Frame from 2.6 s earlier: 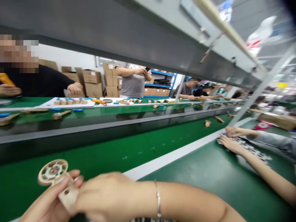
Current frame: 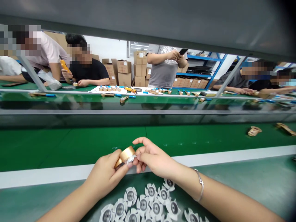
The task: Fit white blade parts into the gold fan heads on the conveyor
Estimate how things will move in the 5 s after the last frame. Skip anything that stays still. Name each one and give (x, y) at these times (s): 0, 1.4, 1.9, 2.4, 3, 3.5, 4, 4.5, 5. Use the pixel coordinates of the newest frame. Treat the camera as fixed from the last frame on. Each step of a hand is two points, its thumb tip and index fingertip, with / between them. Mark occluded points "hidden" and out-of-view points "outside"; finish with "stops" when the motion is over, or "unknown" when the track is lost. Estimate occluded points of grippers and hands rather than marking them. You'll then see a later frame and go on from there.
gold handheld fan body: (123, 158) (101, 137) (86, 142) stops
gold handheld fan body: (253, 131) (253, 131) (253, 131) (225, 127) (118, 143) (65, 166) (91, 157) (112, 159) (120, 161)
white plastic fan blade: (131, 158) hidden hidden hidden hidden hidden hidden hidden (27, 141)
white plastic fan blade: (130, 195) (130, 195) (130, 195) (130, 195) (130, 195) (130, 195) (129, 176) (134, 160) (135, 161)
left hand: (129, 162)/(122, 164) (102, 139)/(98, 134) (112, 145)/(110, 133) (115, 151)/(118, 143) (123, 149)/(128, 151) (108, 140)/(111, 145) (118, 148)/(118, 152) (127, 161)/(127, 163) (126, 166)/(126, 163)
right hand: (137, 158)/(134, 145) (161, 131)/(158, 128) (184, 122)/(187, 120) (218, 127)/(221, 127) (149, 135)/(148, 131) (136, 183)/(127, 190) (133, 169)/(132, 176) (136, 154)/(137, 153) (136, 152)/(138, 152)

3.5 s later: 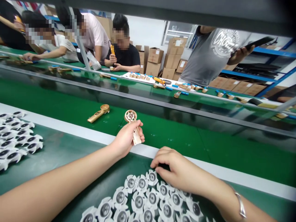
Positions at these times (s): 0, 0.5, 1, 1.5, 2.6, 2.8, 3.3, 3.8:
gold handheld fan body: (134, 126) (144, 124) (158, 135) (165, 140) (173, 146) (169, 137) (142, 121) (127, 111)
white plastic fan blade: (152, 177) (155, 159) (163, 147) (166, 148) (167, 156) (158, 144) hidden hidden
left hand: (141, 121)/(142, 126) (148, 131)/(147, 134) (155, 146)/(154, 147) (153, 149)/(153, 147) (152, 154)/(157, 147) (145, 142)/(149, 134) (133, 124)/(131, 116) (141, 132)/(143, 120)
right hand: (160, 167)/(152, 170) (161, 154)/(159, 160) (167, 141)/(167, 141) (168, 140)/(169, 140) (165, 147)/(163, 145) (173, 130)/(170, 132) (243, 138)/(264, 144) (253, 143)/(279, 149)

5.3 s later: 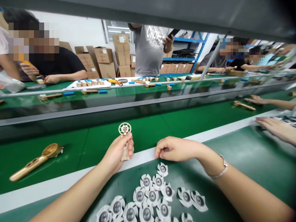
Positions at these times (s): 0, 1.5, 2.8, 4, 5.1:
gold handheld fan body: (125, 141) (142, 148) (134, 134) (31, 160) (31, 160)
gold handheld fan body: (244, 105) (244, 105) (244, 105) (244, 105) (202, 112)
white plastic fan blade: (162, 168) (149, 152) (136, 134) hidden (98, 138)
left hand: (132, 133)/(130, 141) (137, 154)/(143, 145) (134, 139)/(129, 128) (138, 150)/(141, 140) (138, 149)/(141, 141)
right hand: (165, 156)/(157, 162) (154, 145)/(152, 138) (168, 124)/(168, 118) (197, 116)/(200, 116) (200, 115)/(203, 116)

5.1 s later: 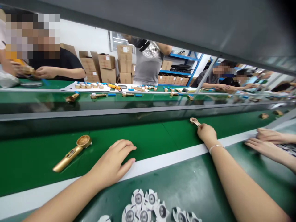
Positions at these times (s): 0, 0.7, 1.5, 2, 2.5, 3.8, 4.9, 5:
gold handheld fan body: (197, 124) (108, 148) (111, 147) (114, 148) (120, 150) (125, 156) (118, 147) (118, 147)
white plastic fan blade: (138, 198) (138, 198) (138, 199) (136, 177) (137, 154) (138, 158) (122, 139) (122, 139)
left hand: (132, 159)/(136, 150) (123, 140)/(124, 142) (122, 142)/(121, 148) (125, 144)/(123, 148) (131, 152)/(131, 149) (137, 161)/(132, 154) (120, 140)/(127, 147) (119, 140)/(126, 148)
right hand: (196, 127)/(198, 128) (137, 166)/(128, 163) (147, 189)/(139, 198) (143, 170)/(140, 178) (140, 149)/(138, 143) (135, 151)/(136, 150) (134, 165)/(138, 168) (135, 164)/(138, 168)

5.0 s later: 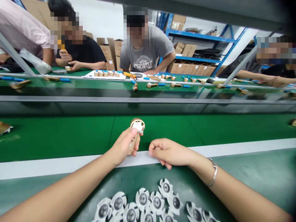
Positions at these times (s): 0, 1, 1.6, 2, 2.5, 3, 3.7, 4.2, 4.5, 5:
gold handheld fan body: (135, 134) (133, 133) (134, 131) (137, 131) (129, 128) (105, 133) stops
white plastic fan blade: (137, 126) (135, 125) (137, 125) hidden hidden hidden hidden (113, 131) stops
left hand: (135, 128)/(141, 136) (135, 130)/(140, 132) (130, 123)/(138, 132) (138, 133)/(133, 133) (142, 143)/(143, 137) (144, 147)/(145, 147) stops
right hand: (149, 153)/(152, 157) (149, 153)/(151, 156) (149, 153)/(151, 155) (149, 153)/(151, 156) (149, 153)/(151, 155) (149, 153)/(151, 155) (152, 146)/(153, 149) (161, 131)/(161, 133) (161, 131)/(161, 133) (185, 119)/(185, 119)

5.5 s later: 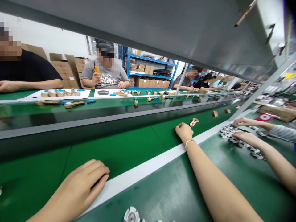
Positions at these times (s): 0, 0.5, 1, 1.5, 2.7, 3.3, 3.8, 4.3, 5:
gold handheld fan body: (194, 123) (194, 123) (194, 123) (188, 125) (87, 164) (95, 164) (102, 169) (105, 171) (103, 165)
white plastic fan blade: (132, 216) (132, 216) (132, 216) (132, 216) (132, 216) (115, 184) (116, 168) (117, 169) (116, 163)
left hand: (105, 179)/(108, 176) (105, 179)/(108, 176) (105, 179)/(108, 176) (105, 178)/(108, 176) (99, 166)/(100, 158) (104, 164)/(109, 164) (110, 175)/(111, 176) (107, 178)/(107, 179) (101, 171)/(102, 178)
right hand: (177, 127)/(180, 127) (178, 127)/(180, 127) (179, 127)/(182, 125) (179, 127)/(183, 127) (137, 196)/(127, 213) (121, 178)/(117, 182) (121, 164)/(120, 156) (119, 164)/(121, 154) (121, 152)/(122, 152)

